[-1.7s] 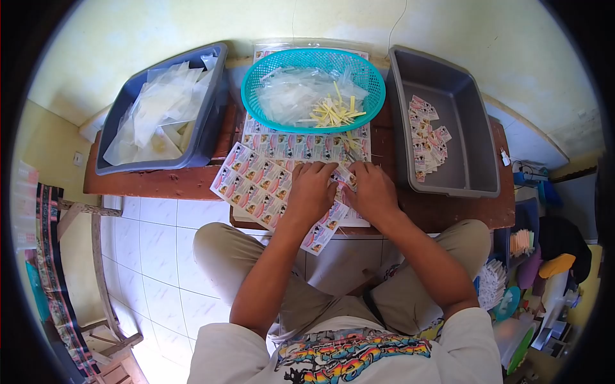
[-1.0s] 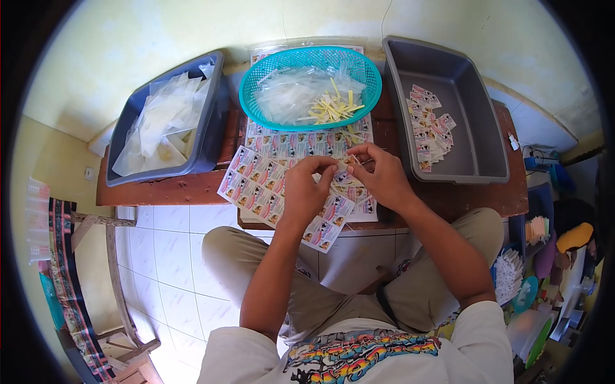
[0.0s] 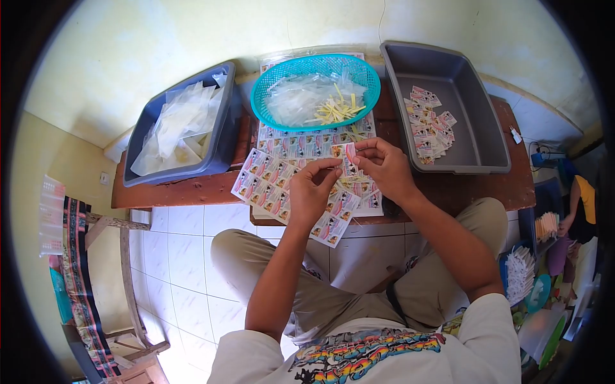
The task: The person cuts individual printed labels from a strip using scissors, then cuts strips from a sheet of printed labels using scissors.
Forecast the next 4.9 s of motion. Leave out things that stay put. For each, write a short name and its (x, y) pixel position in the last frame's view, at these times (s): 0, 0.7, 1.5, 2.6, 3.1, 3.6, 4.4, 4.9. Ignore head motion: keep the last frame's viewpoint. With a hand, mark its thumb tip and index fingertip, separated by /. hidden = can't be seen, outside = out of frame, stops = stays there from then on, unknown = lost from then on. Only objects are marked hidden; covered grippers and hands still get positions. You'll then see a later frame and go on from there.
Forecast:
black-handled scissors: hidden (373, 168) (378, 176) (362, 186) stops
small printed label piece: (344, 156) (341, 157) (343, 155) (330, 146) (336, 149) stops
left hand: (339, 171)/(337, 162) (337, 171)/(335, 160) (341, 167)/(337, 158) (332, 159)/(324, 151) (337, 163)/(330, 153) stops
right hand: (354, 159)/(356, 148) (373, 178)/(373, 160) (390, 203)/(385, 171) (364, 223)/(360, 172) (364, 217)/(360, 170) stops

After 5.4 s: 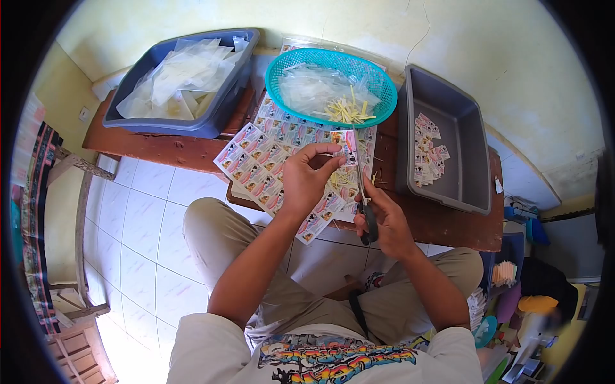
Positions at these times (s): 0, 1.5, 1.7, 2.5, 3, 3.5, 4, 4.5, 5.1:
small printed label piece: (344, 147) hidden (344, 148) (344, 148) (342, 149) (346, 151) (347, 153) (351, 156) (357, 163)
right hand: (351, 220)/(361, 176) (350, 221)/(361, 178) (351, 222)/(360, 177) (351, 221)/(361, 177) (358, 215)/(369, 175) (366, 218)/(367, 184) (362, 214)/(363, 181) (364, 188)/(367, 167) (366, 170)/(365, 160)

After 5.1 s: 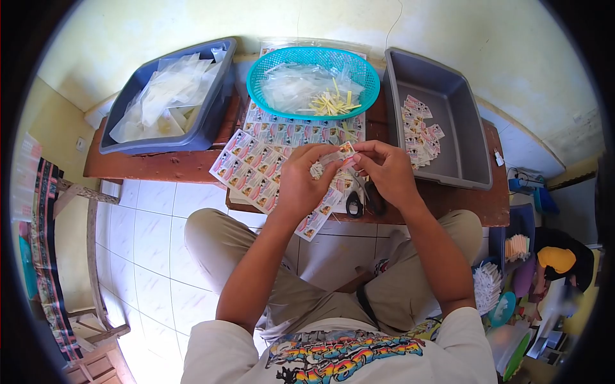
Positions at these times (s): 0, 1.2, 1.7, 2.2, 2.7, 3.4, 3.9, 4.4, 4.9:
small printed label piece: (345, 154) (348, 159) (345, 157) (332, 150) (331, 145) (333, 147) hidden hidden hidden
right hand: (355, 159)/(354, 149) (359, 208)/(362, 175) (359, 205)/(365, 169) (354, 214)/(361, 170) (358, 216)/(359, 169) stops

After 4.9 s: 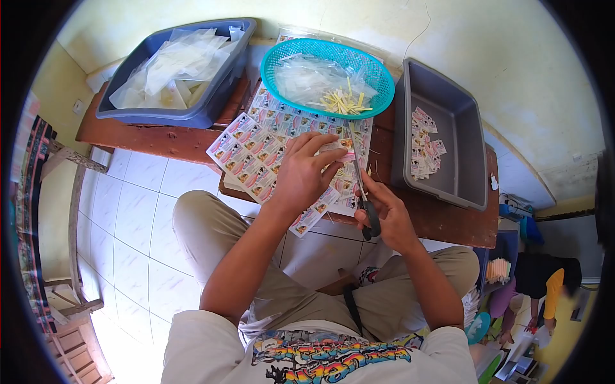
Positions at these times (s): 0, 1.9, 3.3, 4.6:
right hand: (355, 215)/(360, 172) (351, 213)/(358, 172) (355, 210)/(353, 174) (360, 163)/(361, 157)

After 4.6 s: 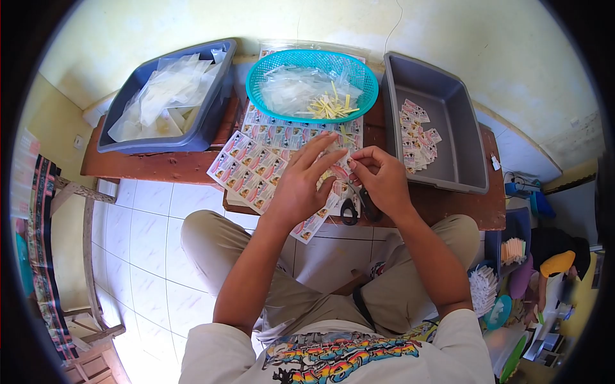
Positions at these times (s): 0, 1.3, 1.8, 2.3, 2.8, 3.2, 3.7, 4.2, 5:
black-handled scissors: (352, 189) (352, 189) (352, 189) (352, 183) (356, 179) (354, 181) (347, 180) stops
small printed label piece: (343, 165) (342, 150) (333, 151) (331, 146) (325, 144) (320, 138) stops
left hand: (334, 180)/(346, 152) (333, 169)/(338, 153) (325, 163)/(325, 151) (325, 159)/(323, 147) (319, 157)/(318, 145) (316, 152)/(313, 141) (321, 152)/(315, 140) unknown
right hand: (351, 165)/(352, 159) (350, 157)/(352, 151) (345, 165)/(348, 155) (352, 214)/(355, 182) (359, 208)/(362, 176) (345, 216)/(354, 166) (344, 219)/(347, 166) stops

